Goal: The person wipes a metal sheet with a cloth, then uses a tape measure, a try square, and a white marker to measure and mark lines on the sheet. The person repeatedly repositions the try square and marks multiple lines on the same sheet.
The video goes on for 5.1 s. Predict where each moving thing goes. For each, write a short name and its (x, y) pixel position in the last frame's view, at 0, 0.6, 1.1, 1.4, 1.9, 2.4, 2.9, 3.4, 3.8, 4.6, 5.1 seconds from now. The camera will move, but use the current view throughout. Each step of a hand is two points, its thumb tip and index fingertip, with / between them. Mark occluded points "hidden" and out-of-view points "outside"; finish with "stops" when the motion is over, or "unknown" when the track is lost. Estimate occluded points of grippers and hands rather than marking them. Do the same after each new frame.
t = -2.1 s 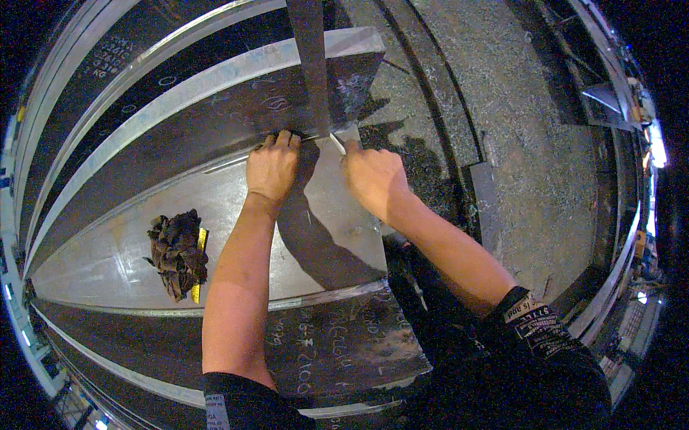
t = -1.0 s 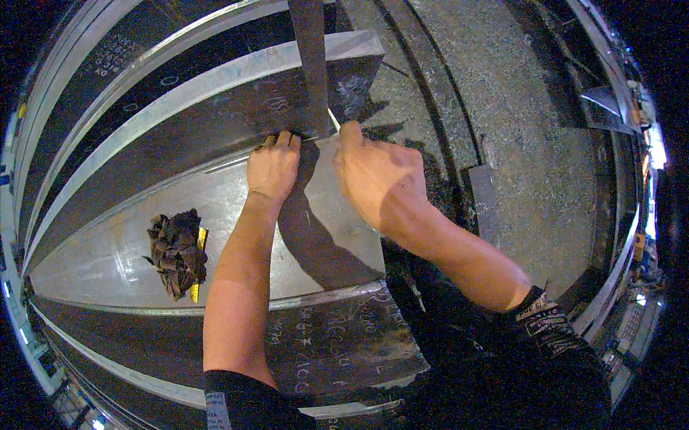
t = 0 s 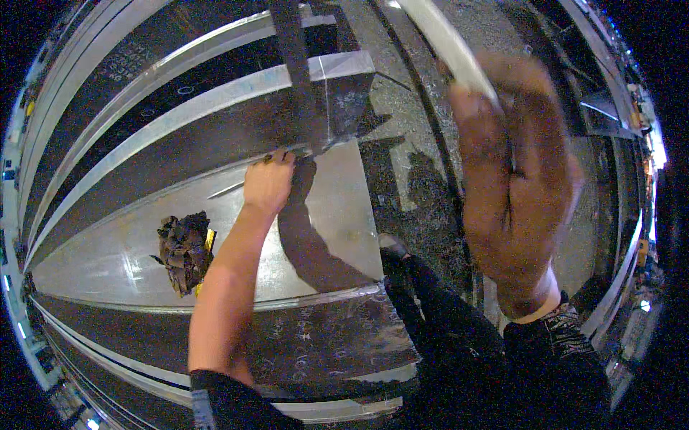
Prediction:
steel L-shaped try square: (296, 70) (231, 176) (189, 250) (105, 368) outside outside (559, 339) (488, 50) (507, 48) outside (348, 251)
white marker stick: (452, 48) (467, 246) (452, 224) (445, 205) (477, 211) (512, 169) (591, 215) (592, 93) hidden (394, 183) (337, 165)
left hand: (281, 170)/(284, 160) (224, 290)/(227, 278) (193, 398)/(183, 372) outside outside outside outside outside outside outside/(171, 415) (207, 328)/(213, 307)
right hand: (461, 87)/(466, 66) (476, 247)/(479, 244) (457, 230)/(463, 227) (455, 211)/(458, 204) (489, 213)/(488, 209) (509, 199)/(502, 187) (592, 240)/(584, 226) (591, 113)/(585, 109) unknown

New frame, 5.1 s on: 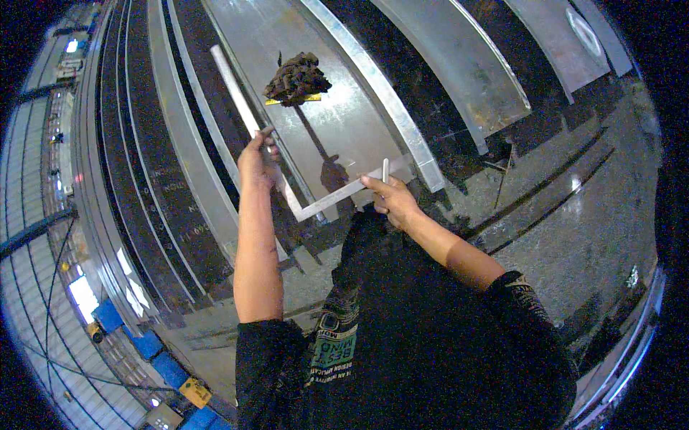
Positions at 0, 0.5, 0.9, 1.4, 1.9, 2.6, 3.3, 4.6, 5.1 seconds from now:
steel L-shaped try square: (339, 195) (335, 179) (308, 162) (350, 154) (369, 159) (362, 158) (366, 156) stops
white marker stick: (385, 172) (385, 162) (354, 196) (352, 195) (360, 174) (355, 199) (331, 174) stops
left hand: (256, 131)/(271, 127) (274, 145)/(284, 124) (260, 108)/(280, 104) (347, 83)/(346, 82) (365, 91)/(365, 89) (366, 90)/(364, 87) (369, 96)/(367, 95) stops
right hand: (364, 180)/(361, 183) (366, 168)/(361, 173) (347, 188)/(342, 194) (339, 192)/(339, 200) (350, 171)/(355, 179) (349, 197)/(360, 198) (326, 179)/(335, 189) stops

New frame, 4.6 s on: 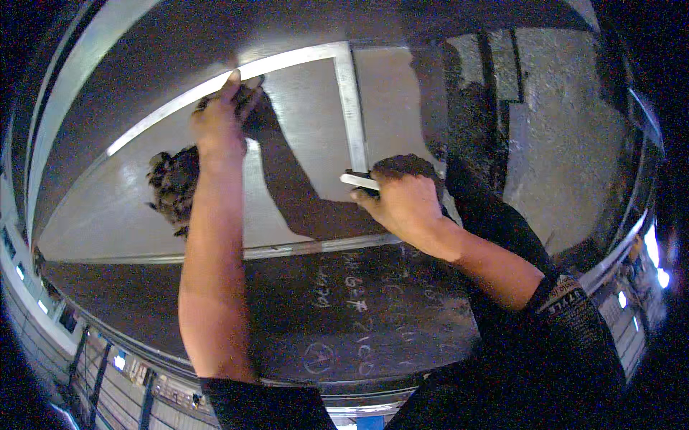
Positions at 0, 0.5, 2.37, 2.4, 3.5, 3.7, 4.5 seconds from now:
steel L-shaped try square: (351, 110) (353, 111) (355, 110) (355, 111) (357, 125) stops
white marker stick: (360, 182) (358, 182) (358, 178) (358, 178) (377, 87) (365, 76) (358, 67)
right hand: (363, 200)/(385, 192) (363, 198)/(381, 188) (359, 196)/(381, 188) (358, 196)/(381, 188) (385, 115)/(398, 91) (374, 112)/(381, 103) (363, 95)/(374, 73)

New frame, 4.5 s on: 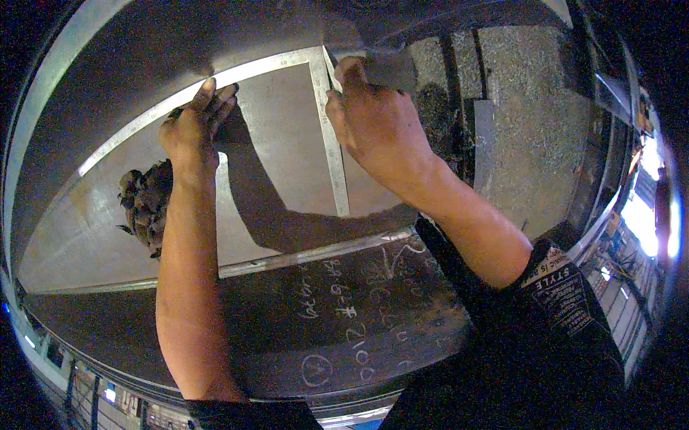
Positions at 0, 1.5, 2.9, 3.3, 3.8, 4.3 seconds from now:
steel L-shaped try square: (328, 131) (241, 173) (314, 167) (318, 173) (323, 173) (329, 171)
white marker stick: (332, 71) (410, 260) (334, 182) (338, 225) (341, 239) (348, 238)
left hand: (212, 82)/(211, 87) (94, 212)/(105, 187) (244, 263)/(242, 253) (243, 266)/(242, 256) (245, 270)/(242, 259) (255, 271)/(259, 255)
right hand: (337, 100)/(348, 76) (429, 259)/(428, 247) (325, 210)/(337, 206) (347, 234)/(355, 225) (350, 248)/(356, 239) (356, 249)/(358, 237)

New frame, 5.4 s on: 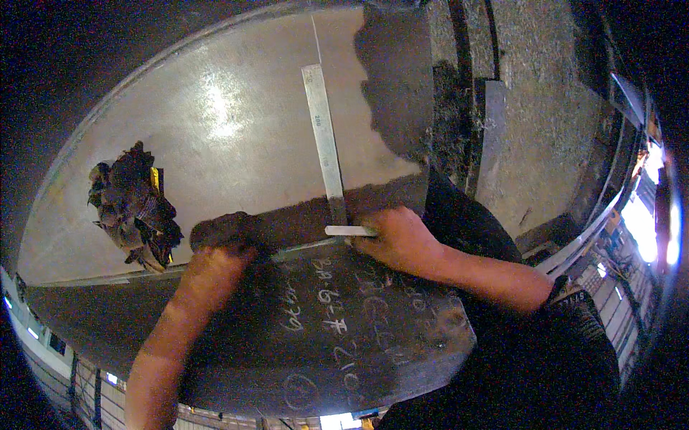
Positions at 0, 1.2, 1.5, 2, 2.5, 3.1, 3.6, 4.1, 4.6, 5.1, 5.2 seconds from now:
white marker stick: (349, 231) (350, 231) (350, 229) (347, 224) (353, 223) (352, 231) (349, 233) (342, 247) (366, 206) (351, 194) (352, 193)
left hand: (240, 262)/(251, 251) (246, 258)/(254, 244) (244, 261)/(250, 248) (243, 258)/(250, 243) (246, 254)/(260, 237) (245, 253)/(257, 243) (243, 255)/(255, 247) (247, 254)/(256, 247) (242, 253)/(254, 244) stops
right hand: (355, 244)/(367, 234) (352, 243)/(362, 232) (356, 245)/(367, 234) (356, 237)/(362, 224) (354, 236)/(362, 225) (359, 240)/(366, 228) (358, 243)/(366, 233) (371, 257)/(370, 241) (379, 240)/(391, 220) (366, 226)/(373, 198) (362, 229)/(374, 206)

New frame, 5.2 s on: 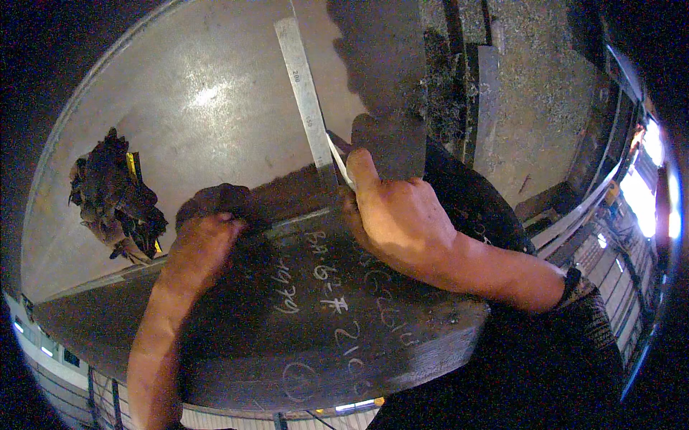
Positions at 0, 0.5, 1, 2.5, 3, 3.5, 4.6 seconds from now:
steel L-shaped try square: (308, 105) hidden hidden (184, 173) stops
white marker stick: (340, 160) (335, 161) hidden (497, 167) (557, 80) outside outside
right hand: (355, 199)/(366, 173) (353, 201)/(358, 159) (351, 245)/(358, 217) (523, 177)/(522, 166) (538, 54)/(541, 63) outside outside

